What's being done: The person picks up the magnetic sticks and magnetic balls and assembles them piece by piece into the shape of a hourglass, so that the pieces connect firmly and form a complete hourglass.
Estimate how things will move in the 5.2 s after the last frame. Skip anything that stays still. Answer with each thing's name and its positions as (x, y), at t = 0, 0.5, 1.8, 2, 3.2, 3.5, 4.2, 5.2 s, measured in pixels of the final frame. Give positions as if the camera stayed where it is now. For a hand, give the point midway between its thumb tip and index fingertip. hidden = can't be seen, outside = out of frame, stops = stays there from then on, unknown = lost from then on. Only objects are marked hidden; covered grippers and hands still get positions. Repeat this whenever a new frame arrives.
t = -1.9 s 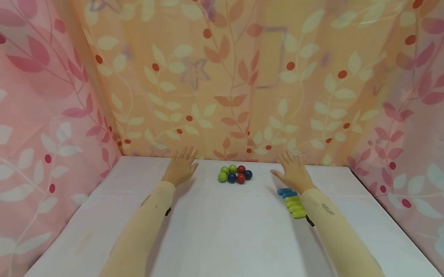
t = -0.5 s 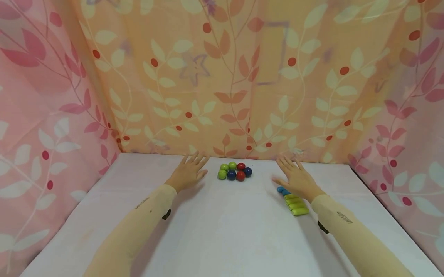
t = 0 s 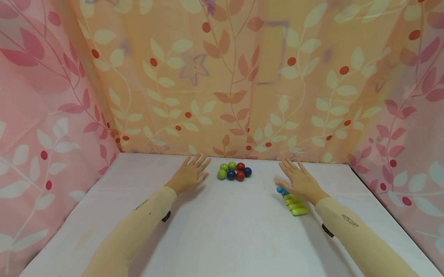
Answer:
right hand: (278, 174) (282, 176) (299, 183) (301, 184) (316, 182) (318, 182) (320, 183) (319, 188)

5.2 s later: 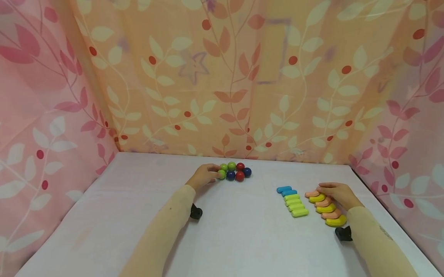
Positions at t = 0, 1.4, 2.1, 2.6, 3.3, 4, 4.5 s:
green magnetic ball: (221, 175) (220, 180) (218, 186) stops
pink curved magnetic stick: (312, 194) (306, 190) (307, 186) (284, 180) (251, 197) (235, 195) (230, 202)
left hand: (221, 172) (218, 180) (217, 186) stops
right hand: (320, 189) (313, 188) (313, 187) (287, 182) (255, 199) (239, 198) (234, 204)

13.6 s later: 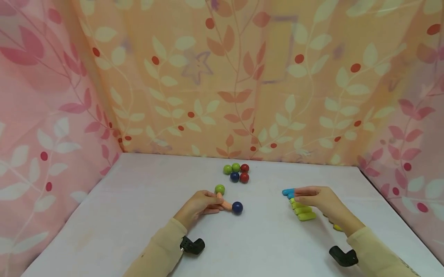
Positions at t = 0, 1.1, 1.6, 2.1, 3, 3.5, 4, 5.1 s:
yellow curved magnetic stick: hidden (324, 202) (324, 202) (324, 202) (324, 200) hidden hidden (257, 206)
right hand: (294, 195) (328, 198) (338, 194) (334, 195) (328, 194) unknown

